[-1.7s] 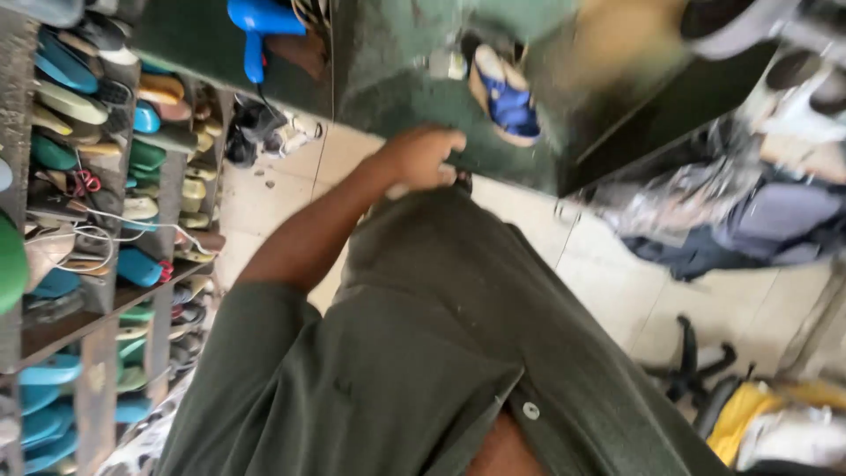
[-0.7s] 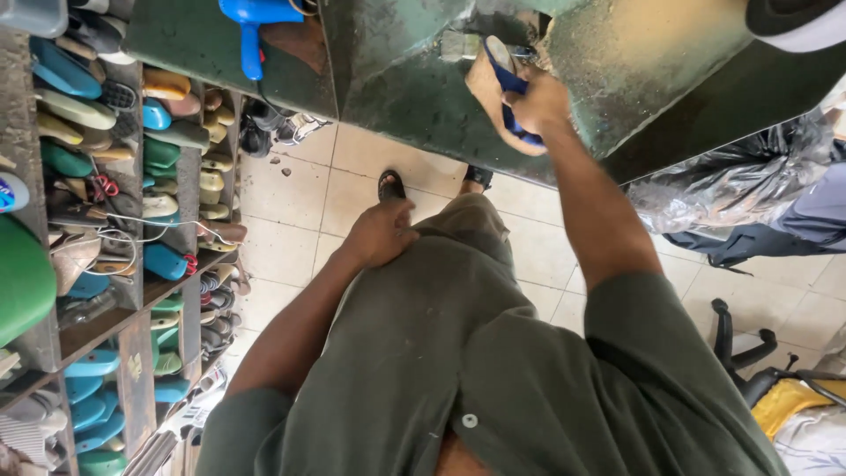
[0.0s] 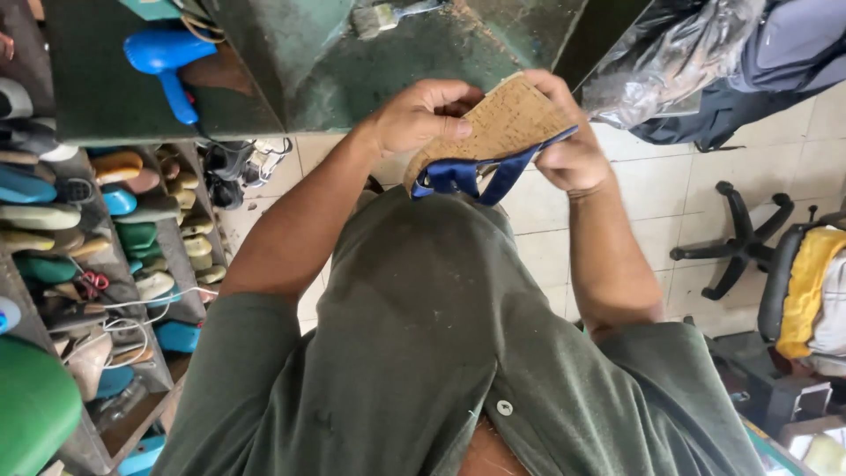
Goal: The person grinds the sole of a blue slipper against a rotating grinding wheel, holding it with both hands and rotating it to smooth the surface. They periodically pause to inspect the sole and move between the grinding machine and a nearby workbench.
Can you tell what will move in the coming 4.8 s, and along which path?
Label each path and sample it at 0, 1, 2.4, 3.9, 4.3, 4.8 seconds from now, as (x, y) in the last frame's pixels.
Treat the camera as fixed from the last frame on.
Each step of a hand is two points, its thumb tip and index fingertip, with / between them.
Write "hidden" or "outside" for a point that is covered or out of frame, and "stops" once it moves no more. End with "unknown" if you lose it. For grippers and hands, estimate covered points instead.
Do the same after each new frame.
blue strap cork wedge slipper: (494, 139) outside outside outside outside outside
left hand: (471, 129)/(493, 106) (544, 45)/outside outside outside outside outside
right hand: (538, 160)/(519, 81) outside outside outside outside outside

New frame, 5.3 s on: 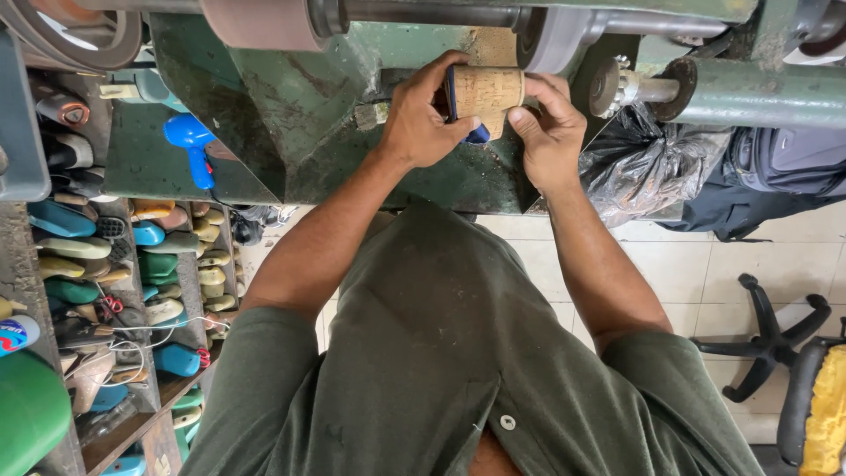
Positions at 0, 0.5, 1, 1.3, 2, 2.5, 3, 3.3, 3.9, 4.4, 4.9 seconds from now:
blue strap cork wedge slipper: (485, 97) (484, 101) (485, 104) (481, 112) (480, 120) (481, 120) (476, 128) (476, 130) (478, 117) (481, 109) (476, 128)
left hand: (470, 119)/(465, 60) (471, 116)/(464, 59) (473, 120)/(465, 58) (473, 119)/(466, 59) (480, 115)/(473, 69) (474, 120)/(469, 60) (476, 107)/(476, 67) (476, 95)/(478, 66) (473, 117)/(468, 62) (473, 120)/(468, 59) (477, 108)/(475, 69)

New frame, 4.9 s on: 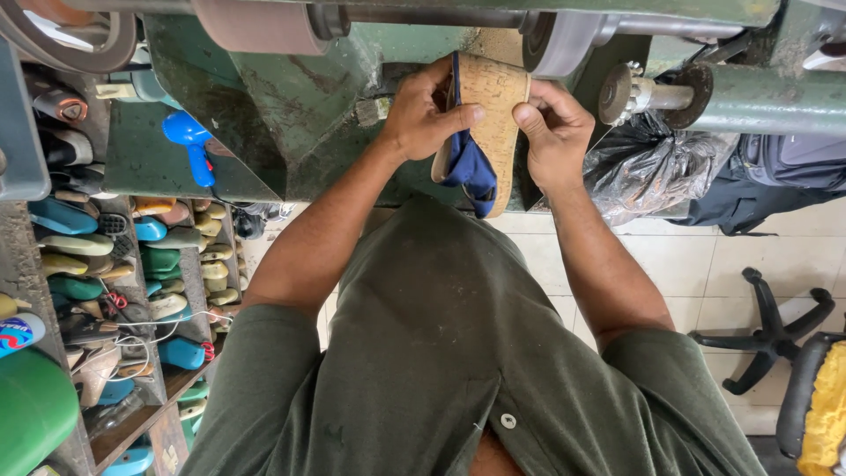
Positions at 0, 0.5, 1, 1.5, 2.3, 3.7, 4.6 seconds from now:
left hand: (483, 110)/(481, 68) (481, 94)/(487, 72) (481, 115)/(477, 67) (478, 121)/(473, 56) (482, 102)/(485, 71) (473, 47)/(484, 69) (479, 118)/(477, 66)
right hand: (518, 108)/(522, 83) (519, 99)/(523, 77) (516, 112)/(521, 86) (516, 120)/(524, 87) (524, 108)/(526, 79) (525, 76)/(515, 73) (524, 116)/(527, 89)

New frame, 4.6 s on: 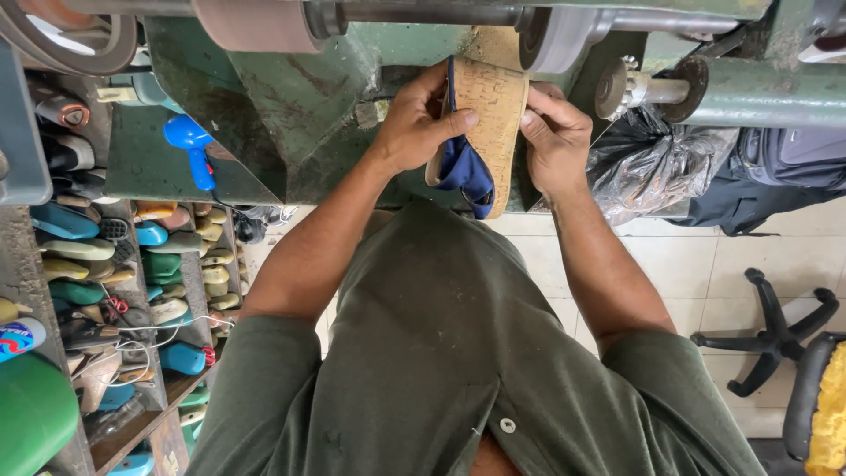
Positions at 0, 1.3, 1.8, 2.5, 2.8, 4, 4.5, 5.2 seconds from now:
blue strap cork wedge slipper: (478, 132) (478, 137) (483, 136) (478, 119) (450, 124) (561, 329) (783, 348) (602, 279)
left hand: (476, 117)/(474, 66) (475, 88)/(483, 66) (473, 70)/(481, 77) (453, 46)/(450, 72) (469, 135)/(405, 82) (509, 329)/(539, 292) (706, 355)/(734, 303) (632, 305)/(590, 215)
right hand: (520, 114)/(524, 88) (518, 105)/(525, 80) (520, 95)/(521, 74) (502, 81)/(502, 60) (458, 186)/(481, 126) (541, 349)/(555, 347) (763, 368)/(819, 377) (634, 343)/(643, 267)

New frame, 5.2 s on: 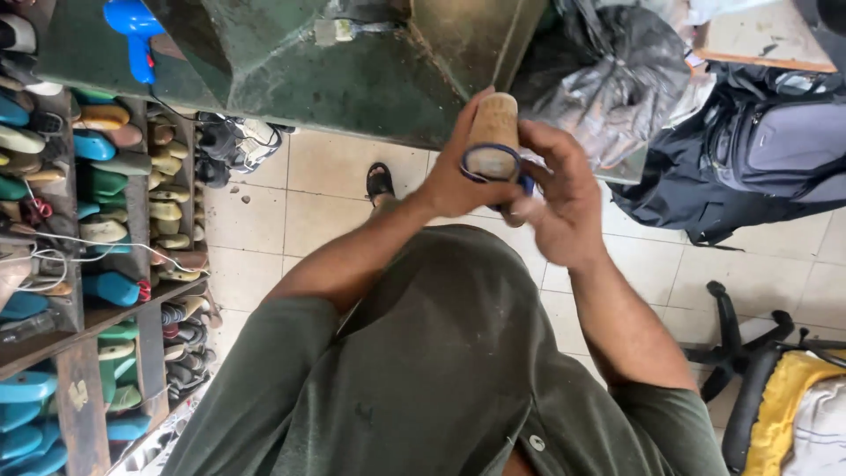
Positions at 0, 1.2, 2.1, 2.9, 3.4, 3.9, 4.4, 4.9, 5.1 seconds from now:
blue strap cork wedge slipper: (494, 152) outside outside (408, 96) (389, 122) (397, 41) outside outside outside
left hand: (529, 195)/(494, 89) outside outside unknown
right hand: (510, 211)/(532, 132) outside outside (426, 56)/(438, 26) (433, 105)/(452, 82) (442, 41)/(446, 12) outside outside outside

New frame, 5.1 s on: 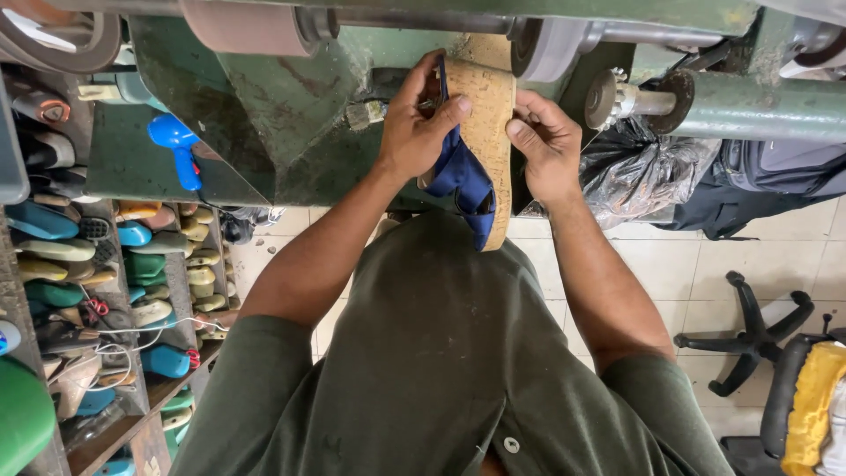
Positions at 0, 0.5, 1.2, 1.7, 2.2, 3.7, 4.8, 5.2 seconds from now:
blue strap cork wedge slipper: (472, 149) (471, 149) (473, 154) (473, 148) (479, 139) (480, 149) (489, 247) (529, 306)
left hand: (466, 103)/(441, 53) (465, 94)/(445, 47) (465, 104)/(442, 51) (458, 79)/(454, 53) (458, 58)/(460, 51) (462, 67)/(466, 59) (488, 234)/(487, 175) (540, 291)/(556, 240)
right hand: (510, 126)/(511, 93) (509, 123)/(510, 89) (509, 133)/(509, 96) (518, 117)/(511, 85) (515, 106)/(515, 84) (519, 117)/(517, 87) (531, 214)/(528, 213) (647, 333)/(620, 351)

